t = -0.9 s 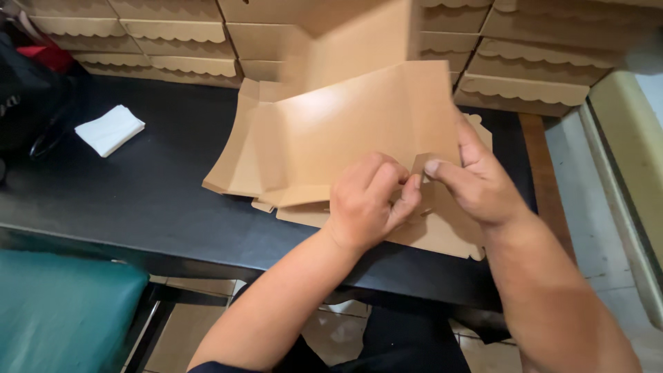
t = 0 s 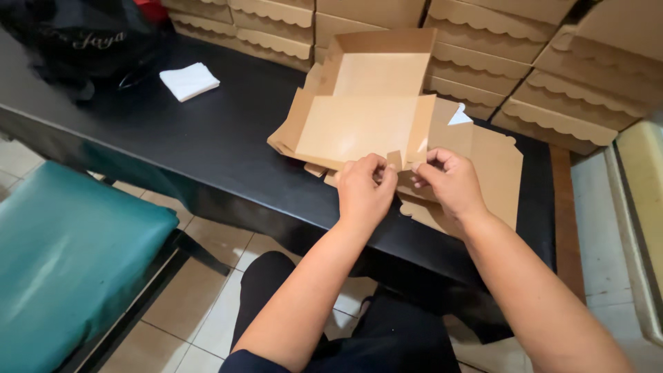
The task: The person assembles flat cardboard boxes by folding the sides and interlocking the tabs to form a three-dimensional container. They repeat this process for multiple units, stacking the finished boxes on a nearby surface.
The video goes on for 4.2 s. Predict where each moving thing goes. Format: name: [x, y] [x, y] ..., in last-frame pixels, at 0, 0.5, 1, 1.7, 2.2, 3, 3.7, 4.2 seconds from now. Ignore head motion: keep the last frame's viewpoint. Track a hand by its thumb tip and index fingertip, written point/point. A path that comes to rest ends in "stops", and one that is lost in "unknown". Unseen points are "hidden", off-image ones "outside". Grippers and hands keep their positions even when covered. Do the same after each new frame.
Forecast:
partly folded brown cardboard box: [368, 104] [375, 98] [359, 95] [363, 98] [366, 98] [367, 96] [368, 97] [348, 120]
left hand: [394, 168]/[388, 168] [388, 178]/[387, 175] [394, 179]/[390, 178] [397, 178]/[393, 175] [398, 178]/[394, 177] [404, 182]/[401, 179] [401, 183]/[402, 173] [421, 188]/[425, 177]
right hand: [418, 164]/[417, 164] [416, 172]/[414, 167] [409, 184]/[411, 181] [409, 181]/[411, 177] [408, 177]/[414, 177] [415, 178]/[423, 180] [419, 181]/[425, 180] [437, 184]/[445, 185]

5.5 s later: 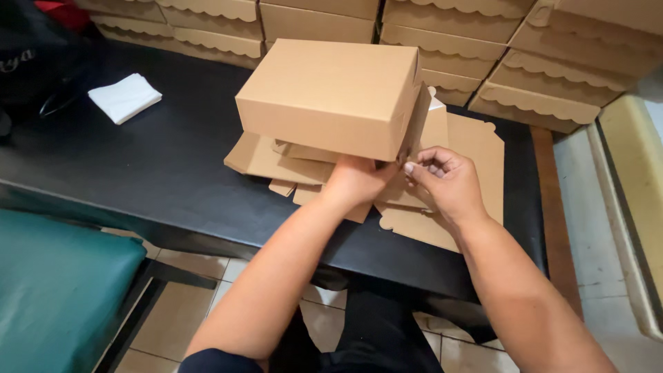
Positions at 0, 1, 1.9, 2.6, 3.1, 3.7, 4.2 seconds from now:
partly folded brown cardboard box: [334, 102] [330, 110] [335, 120] [357, 94] [352, 95] [409, 109] [421, 97]
left hand: [396, 161]/[394, 149] [398, 161]/[397, 149] [413, 144]/[404, 122] [410, 155]/[414, 149] [417, 152]/[418, 145] [372, 124]/[371, 113] [384, 130]/[347, 104]
right hand: [410, 167]/[412, 166] [411, 164]/[413, 158] [422, 155]/[424, 150] [412, 163]/[428, 147] [421, 162]/[436, 141] [480, 132]/[483, 134] [504, 124]/[509, 130]

